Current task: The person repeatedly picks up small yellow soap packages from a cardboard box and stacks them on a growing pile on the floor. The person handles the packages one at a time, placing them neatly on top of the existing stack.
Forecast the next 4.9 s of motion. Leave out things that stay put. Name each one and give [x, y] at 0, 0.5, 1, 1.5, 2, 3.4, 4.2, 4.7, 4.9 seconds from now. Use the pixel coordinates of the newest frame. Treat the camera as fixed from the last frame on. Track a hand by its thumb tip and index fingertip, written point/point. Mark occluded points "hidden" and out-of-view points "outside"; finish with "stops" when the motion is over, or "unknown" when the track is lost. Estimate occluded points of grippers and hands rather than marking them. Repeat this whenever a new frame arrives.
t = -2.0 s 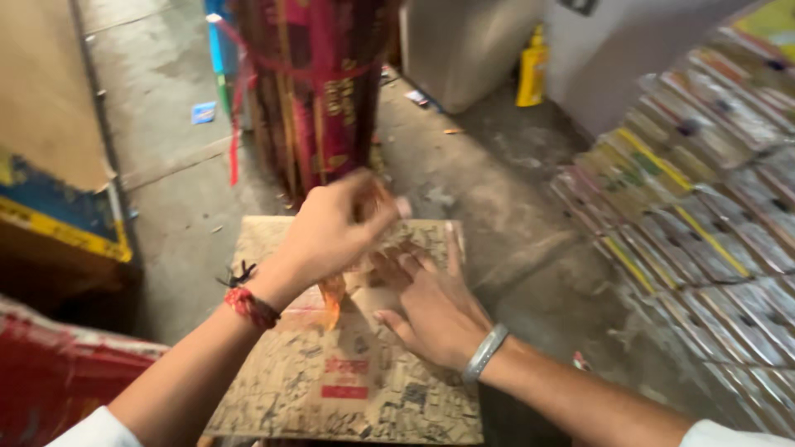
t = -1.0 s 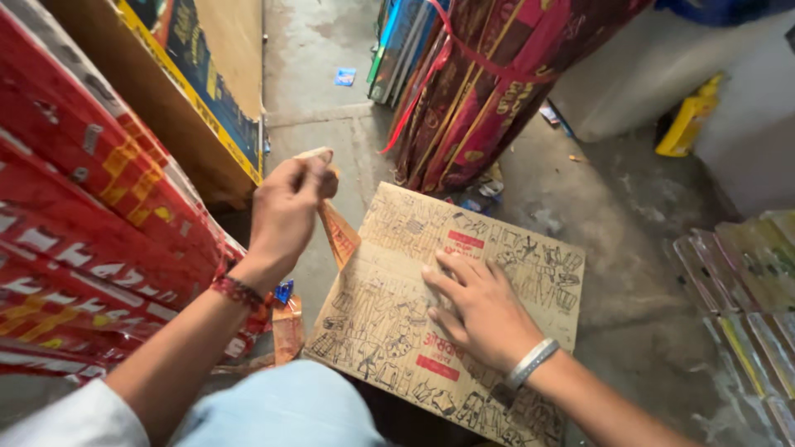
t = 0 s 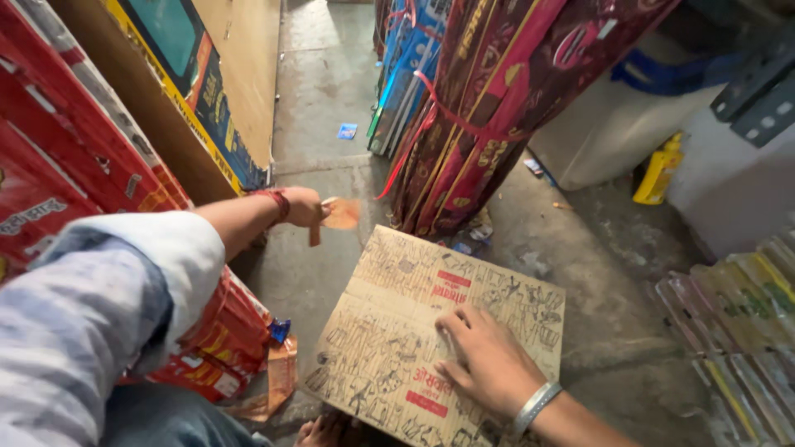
printed cardboard box: [435, 341] [437, 342] [436, 354] [447, 365] [439, 381] [435, 360] [439, 359] [440, 354] [440, 350]
strip of brown packing tape: [335, 215] [328, 261] [342, 265] stops
left hand: [327, 235]/[312, 231] [335, 240]/[346, 242] [435, 368]/[416, 344] [421, 402]/[415, 379] outside [447, 343]/[494, 307] [476, 332]/[498, 303] [473, 326]/[496, 300] [476, 325]/[498, 299]
right hand: [438, 366]/[440, 326] [439, 361]/[462, 332] [456, 370]/[481, 358] [472, 423]/[487, 446] outside [489, 359]/[503, 327] [499, 368]/[510, 351] [526, 408]/[525, 364] [551, 442]/[536, 371]

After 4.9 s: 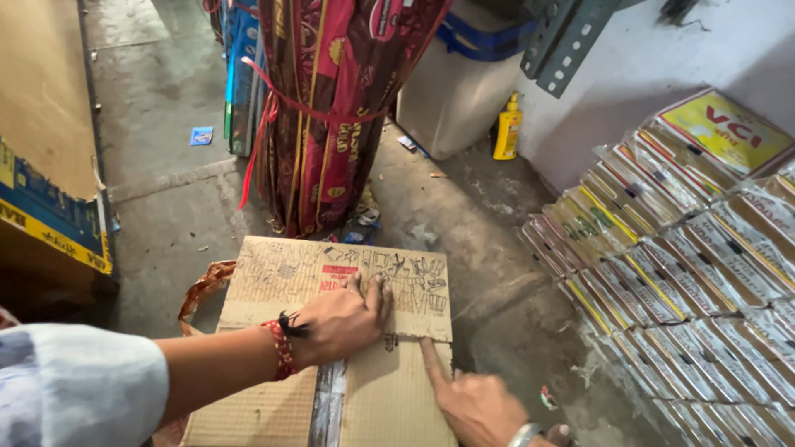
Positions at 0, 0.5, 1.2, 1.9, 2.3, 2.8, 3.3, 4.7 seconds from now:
printed cardboard box: [333, 348] [331, 349] [327, 358] [329, 347] [330, 322] [330, 316] [322, 306] [339, 295]
left hand: [365, 311]/[381, 280] [367, 309]/[377, 277] [337, 323]/[357, 283] [281, 302]/[307, 272] [257, 222]/[259, 195] [324, 317]/[335, 297] [253, 259]/[248, 245] [270, 199]/[260, 183]
right hand: [453, 396]/[429, 337] [481, 348]/[485, 348] [391, 330]/[372, 302] [394, 291]/[379, 268] [397, 239]/[392, 221] [415, 251]/[366, 230] [407, 258]/[362, 225] [445, 245]/[447, 234]

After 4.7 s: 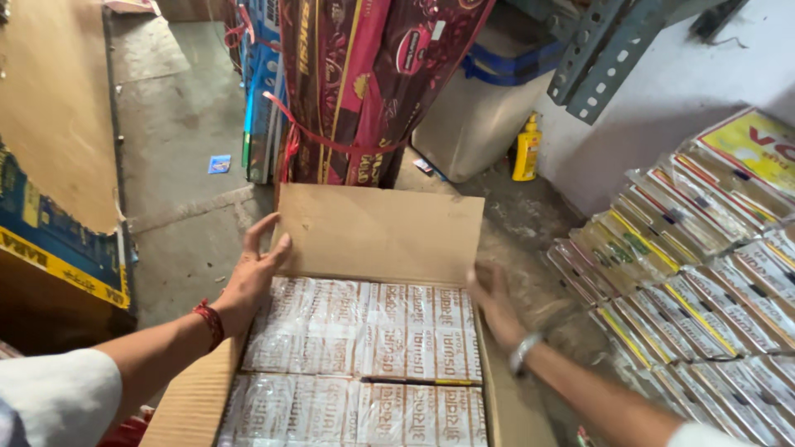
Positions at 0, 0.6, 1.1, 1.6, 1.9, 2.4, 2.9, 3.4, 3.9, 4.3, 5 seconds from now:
printed cardboard box: [360, 329] [364, 334] [363, 337] [361, 350] [369, 345] stops
yellow soap package: [420, 333] [420, 333] [420, 333] [420, 333] [420, 333] [425, 335] [427, 337] [422, 291] outside outside outside
left hand: [289, 231]/[279, 213] [301, 246]/[302, 260] [294, 215]/[272, 216] [315, 258]/[302, 252] [392, 365]/[407, 311] [395, 387]/[422, 277] [393, 383]/[421, 276] [443, 337]/[471, 217] [770, 74]/[737, 44] outside outside
right hand: [468, 273]/[469, 260] [448, 250]/[445, 269] [447, 255]/[448, 237] [440, 277]/[446, 260] [438, 323]/[425, 301] [443, 358]/[439, 285] [434, 381]/[437, 284] [439, 351]/[463, 264] outside unknown

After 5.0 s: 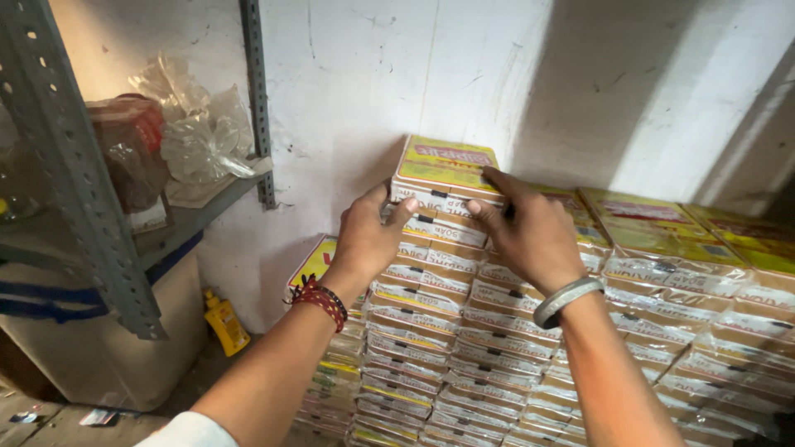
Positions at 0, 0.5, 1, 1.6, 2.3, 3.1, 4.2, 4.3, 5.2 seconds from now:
yellow soap package: hidden hidden hidden hidden outside outside outside outside [412, 324]
left hand: [415, 200]/[408, 186] [407, 199]/[405, 190] [419, 198]/[386, 173] outside outside outside outside outside [333, 332]/[360, 309]
right hand: [469, 207]/[488, 172] [465, 209]/[484, 173] [468, 205]/[502, 164] outside outside outside outside outside [463, 342]/[459, 256]

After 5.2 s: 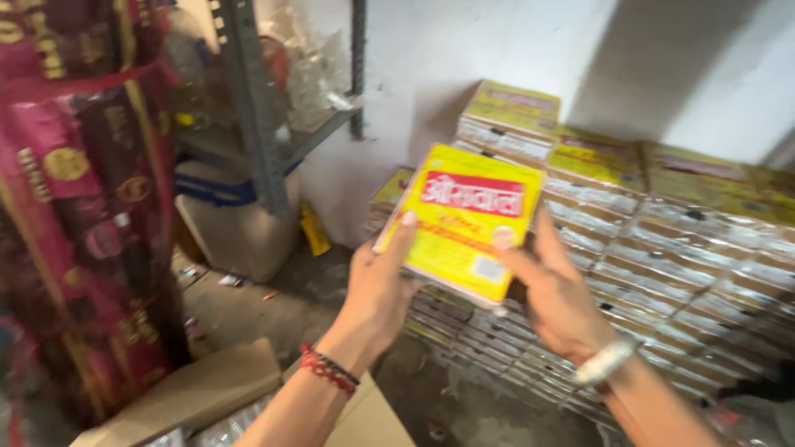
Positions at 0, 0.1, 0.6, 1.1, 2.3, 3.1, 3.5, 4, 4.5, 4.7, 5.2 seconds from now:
yellow soap package: [462, 223] [534, 205] [606, 166] [596, 151] [601, 144] stops
yellow soap package: outside outside outside outside outside outside outside outside [268, 427] [260, 434] [280, 402]
left hand: [408, 226]/[427, 218] [480, 204]/[480, 193] [577, 187]/[559, 156] [533, 141]/[464, 105] [355, 327]/[327, 278] outside/[248, 405] outside/[248, 418] outside/[258, 405] [264, 438]/[258, 417] [287, 422]/[281, 419] [250, 395]/[258, 402]
right hand: [497, 242]/[507, 185] [583, 216]/[587, 169] [613, 207]/[648, 166] [605, 186]/[644, 150] [378, 318]/[374, 299] outside/[255, 421] [266, 445]/[253, 414] [251, 428]/[261, 422] [253, 383]/outside [252, 389]/[239, 408] [291, 366]/[277, 360]

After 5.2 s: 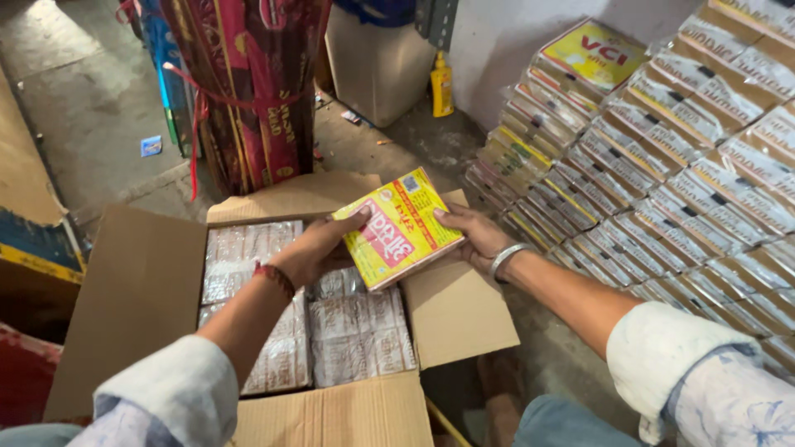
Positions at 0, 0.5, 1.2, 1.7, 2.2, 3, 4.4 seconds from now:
yellow soap package: [397, 227] [489, 182] outside outside outside outside hidden
left hand: [371, 212]/[372, 222] [458, 149]/[467, 170] outside outside outside [630, 113]/[646, 5] [385, 339]/[376, 286]
right hand: [419, 197]/[403, 189] [534, 193]/[499, 191] outside outside outside [650, 177]/[699, 129] [391, 250]/[384, 240]

